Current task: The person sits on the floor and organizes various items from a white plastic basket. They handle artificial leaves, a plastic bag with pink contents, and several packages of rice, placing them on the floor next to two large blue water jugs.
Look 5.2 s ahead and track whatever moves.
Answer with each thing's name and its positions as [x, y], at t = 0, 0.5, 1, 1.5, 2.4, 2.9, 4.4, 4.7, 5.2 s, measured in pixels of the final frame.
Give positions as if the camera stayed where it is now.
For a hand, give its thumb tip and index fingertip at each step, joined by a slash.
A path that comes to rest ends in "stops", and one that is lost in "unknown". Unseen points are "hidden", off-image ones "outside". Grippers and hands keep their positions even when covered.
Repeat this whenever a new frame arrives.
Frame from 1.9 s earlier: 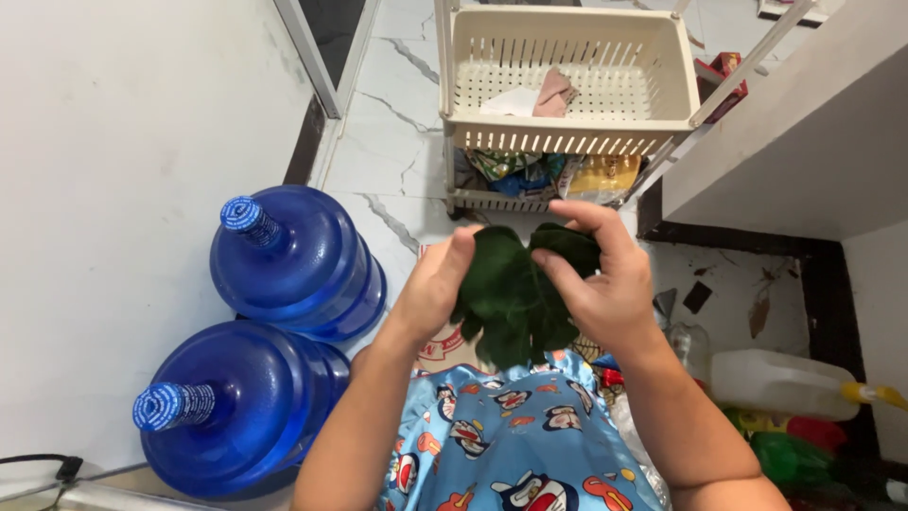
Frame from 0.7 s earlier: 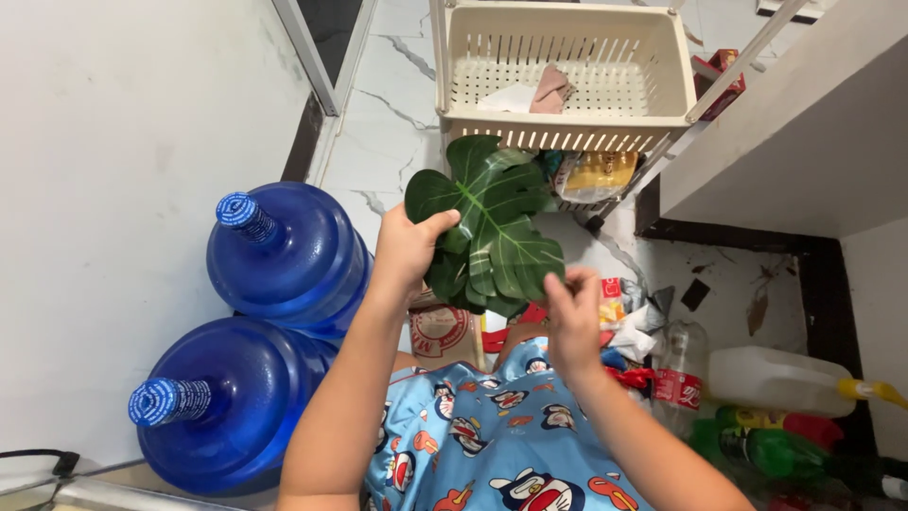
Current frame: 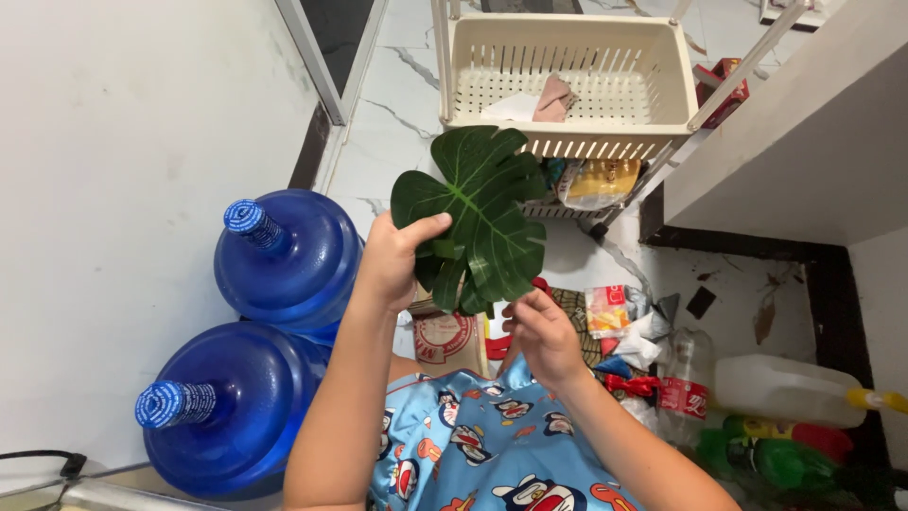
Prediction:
green artificial leaves: [472, 216] [485, 232] [496, 271] [508, 287] [516, 327] [516, 293] [386, 350] [386, 358] [422, 372]
left hand: [444, 219]/[449, 209] [443, 229]/[455, 216] [470, 265]/[475, 248] [481, 264]/[485, 245] [475, 307]/[477, 304] [461, 293]/[487, 283] [380, 365]/[372, 353] [378, 371]/[370, 359] [415, 375]/[412, 364]
right hand: [522, 306]/[514, 294] [518, 281]/[518, 248] [577, 280]/[602, 212] [531, 291]/[526, 273] [547, 326]/[539, 308] [537, 329]/[542, 299] [400, 341]/[394, 332] [398, 348]/[397, 344] [438, 373]/[436, 370]

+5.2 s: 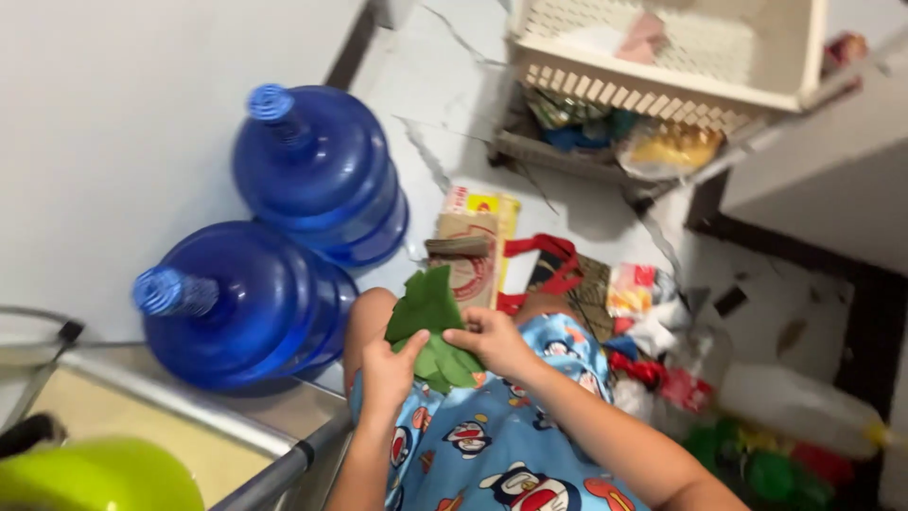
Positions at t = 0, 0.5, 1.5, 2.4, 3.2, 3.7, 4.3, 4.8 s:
green artificial leaves: [431, 329] [530, 294] [481, 277] [576, 335] [586, 331] [583, 319] [521, 283] [470, 288]
folded brown paper bags: [465, 258] [465, 258] [465, 245] [562, 312] [572, 315] stops
plastic bag with pink contents: hidden hidden hidden [465, 260] [465, 260] [481, 274] [477, 283] [501, 310]
clear plastic bag: hidden hidden hidden [461, 255] [471, 257] [431, 266] stops
left hand: [425, 332]/[423, 320] [517, 324]/[521, 297] [463, 271]/[437, 262] [503, 285]/[489, 268] [465, 266]/[452, 253] [501, 299]/[500, 283] [471, 293]/[454, 275] [509, 321]/[508, 310]
right hand: [448, 334]/[446, 331] [517, 323]/[504, 304] [485, 276]/[489, 272] [578, 328]/[580, 326] [585, 330]/[596, 330] [580, 317]/[588, 315] [520, 284]/[524, 282] [493, 271]/[485, 271]

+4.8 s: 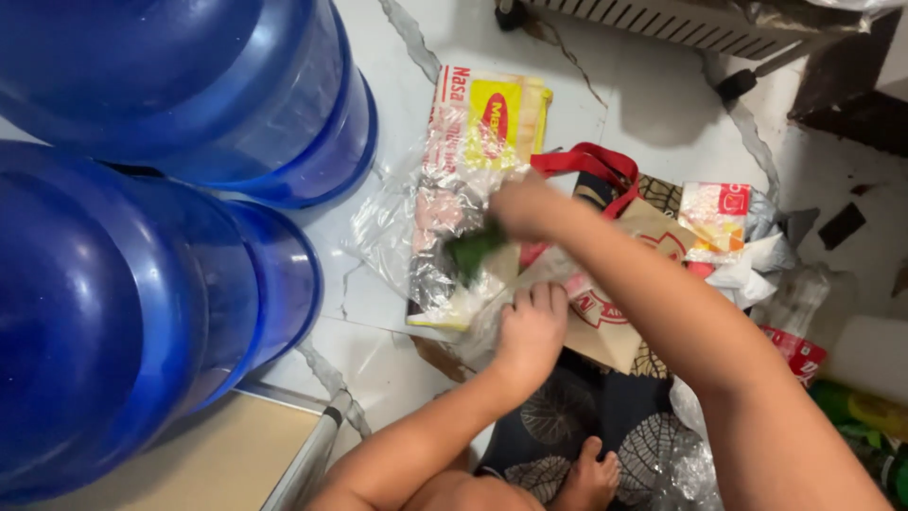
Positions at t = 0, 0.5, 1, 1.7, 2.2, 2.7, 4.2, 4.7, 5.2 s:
folded brown paper bags: [627, 284] [627, 284] [627, 284] [627, 284] [627, 284] [627, 284] [667, 262] [543, 206] [544, 235]
plastic bag with pink contents: [532, 291] [512, 260] [495, 248] [508, 253] [516, 243] [524, 262] [430, 202] [448, 228] [460, 197]
clear plastic bag: [411, 227] [411, 227] [406, 220] [479, 257] hidden hidden hidden hidden hidden
left hand: [546, 313]/[545, 294] [493, 276]/[489, 261] [463, 258]/[444, 221] [460, 233]/[459, 221] [520, 298]/[516, 285] [514, 279]/[510, 252] [427, 227]/[420, 193] [427, 251]/[430, 221] [444, 211]/[438, 189]
right hand: [514, 222]/[501, 220] [475, 251]/[454, 237] [471, 274]/[478, 237] [512, 263]/[533, 261] [517, 252]/[547, 244] [585, 258]/[597, 253] [696, 244]/[708, 217] [515, 177]/[543, 180] [504, 202]/[522, 190]

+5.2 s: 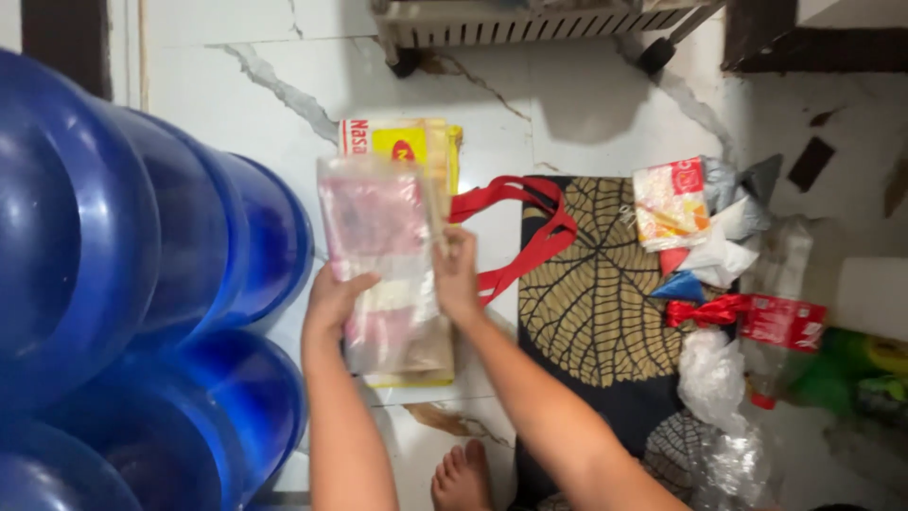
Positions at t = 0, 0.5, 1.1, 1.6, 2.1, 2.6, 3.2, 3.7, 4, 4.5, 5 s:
plastic bag with pink contents: [383, 263] [379, 262] [368, 236] [346, 186] [384, 83] stops
white plastic basket cart: [532, 21] [532, 21] [532, 21] [532, 21] [532, 21] [532, 21] [532, 21] [532, 21] [532, 21] outside outside
left hand: [375, 279]/[366, 258] [378, 282]/[327, 244] [346, 296]/[327, 282] [390, 203]/[382, 182] unknown
right hand: [435, 248]/[448, 232] [485, 257]/[487, 234] outside outside outside unknown

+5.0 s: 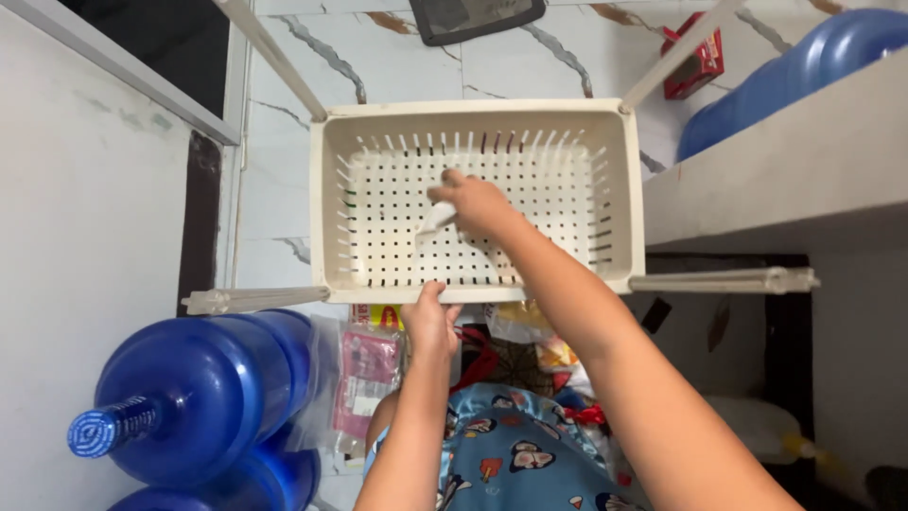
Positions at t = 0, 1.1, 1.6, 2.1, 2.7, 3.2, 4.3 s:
white paper piece: [438, 217] outside outside hidden hidden hidden hidden
white plastic basket cart: [475, 203] hidden hidden hidden [457, 180] [506, 248] [511, 182]
purple and yellow rice bag: [519, 318] [519, 318] [519, 318] [519, 318] [519, 318] [536, 351] [563, 322]
right hand: [452, 221]/[430, 191] outside outside outside outside [551, 429]/[555, 414] [576, 374]/[585, 360]

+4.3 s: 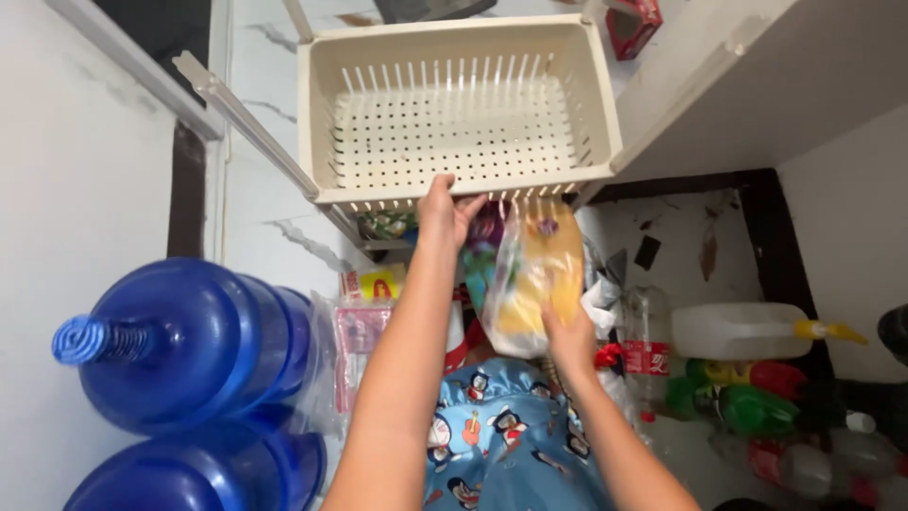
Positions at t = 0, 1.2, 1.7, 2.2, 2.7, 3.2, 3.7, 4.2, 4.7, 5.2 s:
white plastic basket cart: [457, 116] [427, 284] stops
purple and yellow rice bag: [536, 277] [504, 341] [500, 338] [489, 398] [459, 440] [446, 422] [473, 403] [484, 362] [476, 370] [448, 369]
left hand: [449, 174]/[457, 172] [453, 379]/[446, 359] [387, 377]/[278, 313] [384, 396]/[389, 391] [358, 405]/[339, 420] [284, 478]/[296, 449] [403, 479]/[406, 415] [426, 409]/[421, 397] [423, 415]/[420, 387] [390, 418]/[387, 391]
right hand: [547, 305]/[555, 294] [625, 410]/[664, 372] [579, 373]/[573, 360] [591, 385]/[581, 362] [589, 441]/[548, 391] [509, 406]/[498, 350] [491, 404]/[464, 344] [566, 413]/[565, 333] [527, 379]/[517, 362] [514, 389]/[513, 361]

